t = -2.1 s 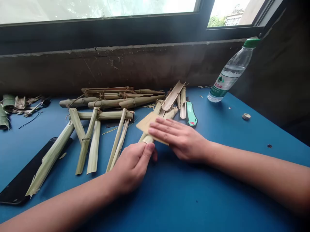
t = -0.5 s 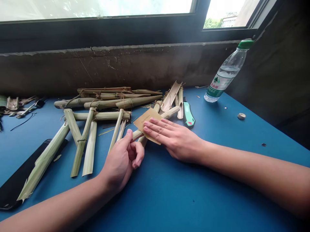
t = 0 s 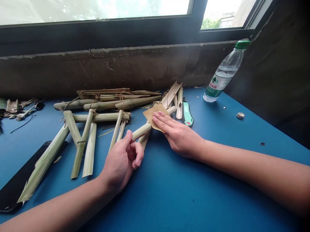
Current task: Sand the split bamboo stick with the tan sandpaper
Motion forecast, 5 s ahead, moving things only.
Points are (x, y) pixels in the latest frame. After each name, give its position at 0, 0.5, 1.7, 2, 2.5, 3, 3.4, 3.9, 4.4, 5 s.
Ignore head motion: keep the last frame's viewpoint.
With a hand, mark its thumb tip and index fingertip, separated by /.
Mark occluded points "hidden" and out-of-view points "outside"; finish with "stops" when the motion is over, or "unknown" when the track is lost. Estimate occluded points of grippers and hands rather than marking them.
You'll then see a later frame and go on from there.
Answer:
tan sandpaper: (156, 117) (151, 122) (147, 130) (148, 132) (151, 133) (151, 148) (163, 129) (162, 127) (164, 123) (160, 126)
split bamboo stick: (147, 127) (147, 128) (152, 129) (154, 133) (157, 137) (160, 140) (161, 140) (161, 139) (162, 138) (160, 137)
left hand: (133, 130)/(137, 162) (129, 131)/(134, 161) (139, 134)/(144, 158) (154, 149)/(154, 174) (154, 157)/(148, 172) (147, 165)/(151, 168) (141, 165)/(145, 169) (140, 166)/(143, 172) (140, 165)/(144, 168) (146, 161)/(143, 170)
right hand: (165, 133)/(149, 120) (165, 136)/(149, 124) (164, 144)/(146, 134) (165, 147)/(147, 137) (168, 150)/(151, 139) (169, 161)/(154, 150) (171, 148)/(160, 137) (170, 143)/(161, 134) (171, 140)/(161, 136) (170, 143)/(158, 136)

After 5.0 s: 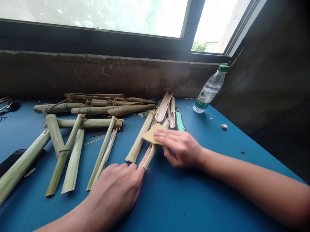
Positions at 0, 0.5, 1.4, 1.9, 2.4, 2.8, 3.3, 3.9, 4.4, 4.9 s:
tan sandpaper: (154, 135) (150, 144) (152, 137) (152, 137) (152, 141) (155, 130) (150, 140) (146, 133) (140, 139) (153, 123)
split bamboo stick: (153, 146) (154, 147) (153, 145) (154, 144) (154, 145) (154, 144) (153, 145) (142, 141) (142, 140) (144, 136)
left hand: (137, 172)/(134, 181) (131, 175)/(143, 167) (142, 171)/(141, 173) (145, 168)/(139, 177) (146, 168)/(143, 171) (144, 169)/(141, 174) (144, 167)/(138, 176) (139, 149)/(131, 184) (134, 145)/(127, 177) (133, 143)/(125, 180)
right hand: (163, 153)/(152, 146) (164, 152)/(152, 148) (164, 150)/(154, 145) (165, 148)/(155, 143) (165, 150)/(154, 144) (165, 146)/(155, 143) (165, 151)/(154, 146) (163, 150)/(149, 139) (159, 151)/(145, 139) (163, 141)/(149, 130)

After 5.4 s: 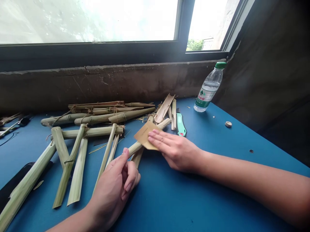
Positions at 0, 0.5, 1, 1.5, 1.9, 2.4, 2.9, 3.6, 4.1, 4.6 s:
tan sandpaper: (147, 135) (151, 133) (141, 146) (147, 138) (151, 128) (142, 147) (152, 144) (154, 150) (156, 139) (156, 144)
split bamboo stick: (143, 142) (144, 141) (143, 141) (143, 141) (143, 141) (147, 144) (154, 149) stops
left hand: (132, 148)/(128, 186) (132, 149)/(129, 186) (131, 149)/(130, 185) (131, 146)/(133, 183) (139, 149)/(141, 175) (143, 156)/(147, 184) (150, 174)/(143, 186) (144, 173)/(141, 177) (134, 174)/(152, 156) (132, 174)/(150, 158)
right hand: (163, 150)/(149, 139) (163, 148)/(150, 136) (158, 160)/(144, 149) (161, 153)/(148, 142) (162, 147)/(149, 139) (163, 159)/(147, 152) (162, 162)/(151, 156) (166, 155)/(155, 148) (169, 152)/(151, 145) (169, 156)/(152, 148)

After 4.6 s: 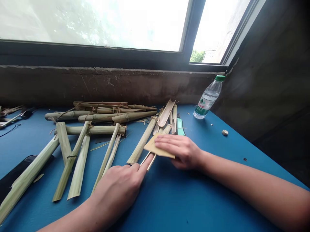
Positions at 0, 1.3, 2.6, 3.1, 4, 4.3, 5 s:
tan sandpaper: (157, 146) (150, 143) (154, 133) (149, 143) (148, 143) (150, 141) (154, 135)
split bamboo stick: (155, 150) (144, 144) (143, 142) (143, 140) (148, 143) stops
left hand: (132, 174)/(149, 160) (135, 147)/(127, 182) (141, 149)/(134, 182) (132, 144)/(126, 178) (141, 150)/(139, 178) (142, 149)/(140, 175) (145, 155)/(147, 179)
right hand: (169, 158)/(154, 150) (168, 150)/(150, 141) (168, 149)/(151, 138) (167, 152)/(149, 143) (166, 154)/(150, 142) (168, 150)/(151, 138) (168, 149)/(151, 138)

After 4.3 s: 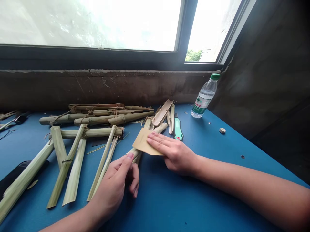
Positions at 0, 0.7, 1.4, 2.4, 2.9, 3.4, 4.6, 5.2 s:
tan sandpaper: (147, 142) (150, 136) (143, 152) (153, 140) (151, 143) (153, 144) (152, 138) (144, 149)
split bamboo stick: (144, 145) (143, 144) (146, 147) (152, 149) (152, 151) (153, 150) (147, 150) (141, 147)
left hand: (138, 151)/(136, 177) (141, 156)/(144, 180) (142, 160)/(145, 180) (129, 177)/(145, 168) (128, 178)/(150, 161) (127, 177)/(150, 158) (142, 169)/(141, 174) (134, 152)/(133, 180)
right hand: (166, 150)/(147, 139) (166, 149)/(148, 139) (166, 156)/(147, 148) (166, 153)/(152, 145) (165, 154)/(152, 147) (168, 151)/(153, 144) (168, 146)/(151, 138) (165, 154)/(147, 146)

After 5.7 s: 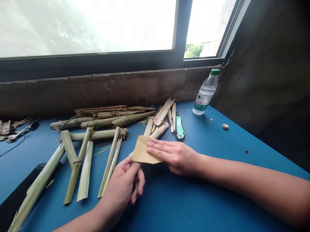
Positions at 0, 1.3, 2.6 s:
tan sandpaper: (145, 150) (156, 128) (145, 144)
left hand: (144, 154)/(143, 169) (136, 149)/(133, 181) (143, 153)/(143, 178)
right hand: (167, 152)/(149, 146) (168, 143)/(154, 136) (167, 155)/(148, 151)

